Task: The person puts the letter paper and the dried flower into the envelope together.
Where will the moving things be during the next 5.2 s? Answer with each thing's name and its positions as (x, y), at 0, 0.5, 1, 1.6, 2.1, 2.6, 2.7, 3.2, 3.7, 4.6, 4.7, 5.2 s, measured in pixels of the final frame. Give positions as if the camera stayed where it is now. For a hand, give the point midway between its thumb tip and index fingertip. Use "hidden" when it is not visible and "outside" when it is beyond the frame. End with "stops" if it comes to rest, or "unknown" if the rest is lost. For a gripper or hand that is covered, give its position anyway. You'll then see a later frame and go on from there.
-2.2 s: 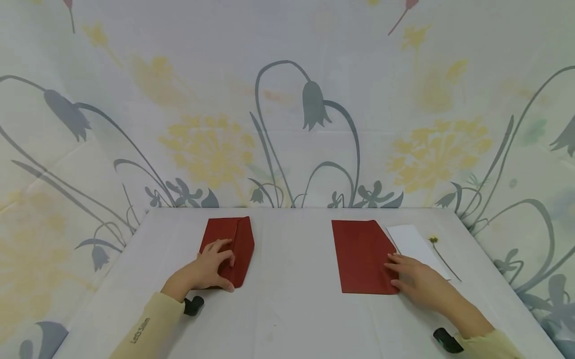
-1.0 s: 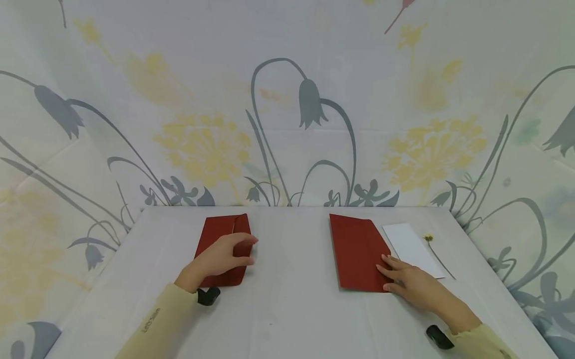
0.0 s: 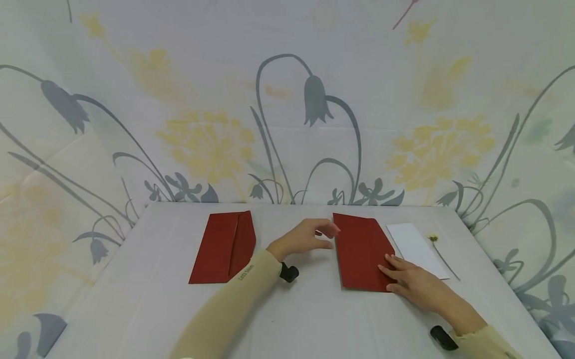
left hand: (338, 239) (358, 251) (367, 262) (367, 267) (371, 267) (372, 266) (371, 265) (366, 267) stops
right hand: (384, 277) (384, 278) (384, 278) (384, 279) (383, 279) (384, 279) (384, 279) (384, 280) (383, 279) (413, 265) (421, 264) (443, 258)

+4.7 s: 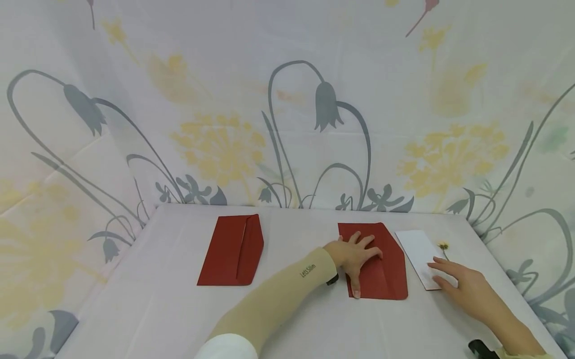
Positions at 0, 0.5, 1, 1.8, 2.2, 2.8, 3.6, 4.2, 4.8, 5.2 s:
folded white letter paper: (424, 258) (424, 258) (424, 258) (426, 260) (425, 259) (425, 261) (430, 266) (434, 272) (437, 252) (423, 251)
right hand: (431, 271) (453, 266) (455, 267) (449, 270) (449, 271) (449, 268) (445, 271) (449, 269) (453, 253) (440, 252)

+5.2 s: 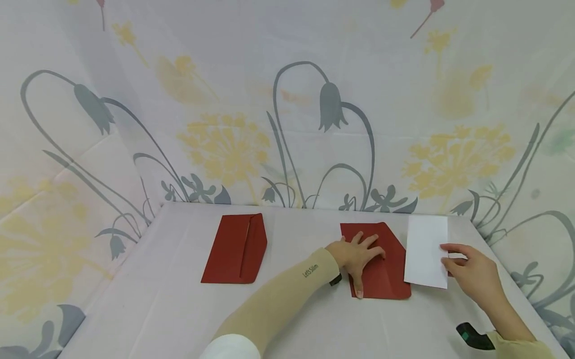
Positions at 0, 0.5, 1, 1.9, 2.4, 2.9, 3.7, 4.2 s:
folded white letter paper: (427, 251) (411, 258) (405, 261) (402, 263) (398, 261) (397, 261) (390, 261) (389, 261)
right hand: (443, 253) (426, 259) (418, 262) (414, 261) (410, 260) (406, 259) (394, 258) (391, 258)

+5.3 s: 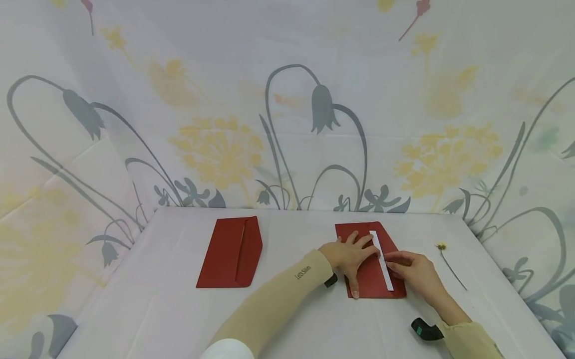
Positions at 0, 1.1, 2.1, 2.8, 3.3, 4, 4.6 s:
dried yellow flower: (451, 268) (451, 268) (451, 268) (451, 268) (445, 269) (428, 268) (432, 263)
right hand: (388, 260) (381, 264) (418, 264) (461, 263) (447, 272) (442, 276) (448, 272)

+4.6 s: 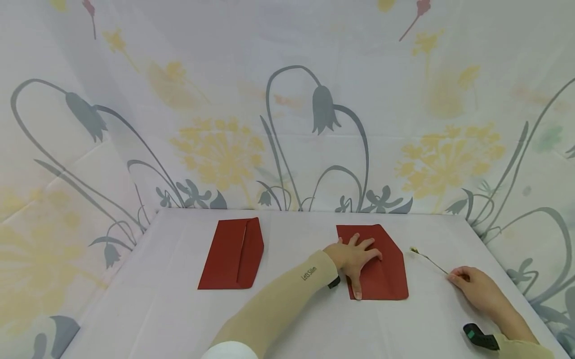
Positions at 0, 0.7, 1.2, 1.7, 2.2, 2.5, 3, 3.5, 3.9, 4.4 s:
dried yellow flower: (435, 264) (439, 267) (449, 265) (449, 264) (443, 261) (431, 259) (409, 261) (404, 265) stops
right hand: (451, 273) (449, 273) (455, 272) (453, 271) (445, 269) (428, 268) (410, 268) (415, 276) (416, 276) (411, 272)

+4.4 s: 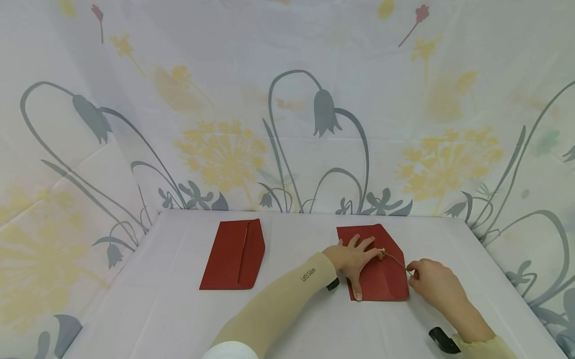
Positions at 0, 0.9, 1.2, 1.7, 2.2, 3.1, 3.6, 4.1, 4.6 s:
dried yellow flower: (402, 264) (388, 263) (384, 264) (389, 264) (388, 259) (381, 252) hidden hidden hidden
right hand: (411, 274) (388, 261) (385, 255) (387, 254) (393, 243) (384, 259) (383, 259) (386, 249) (388, 245)

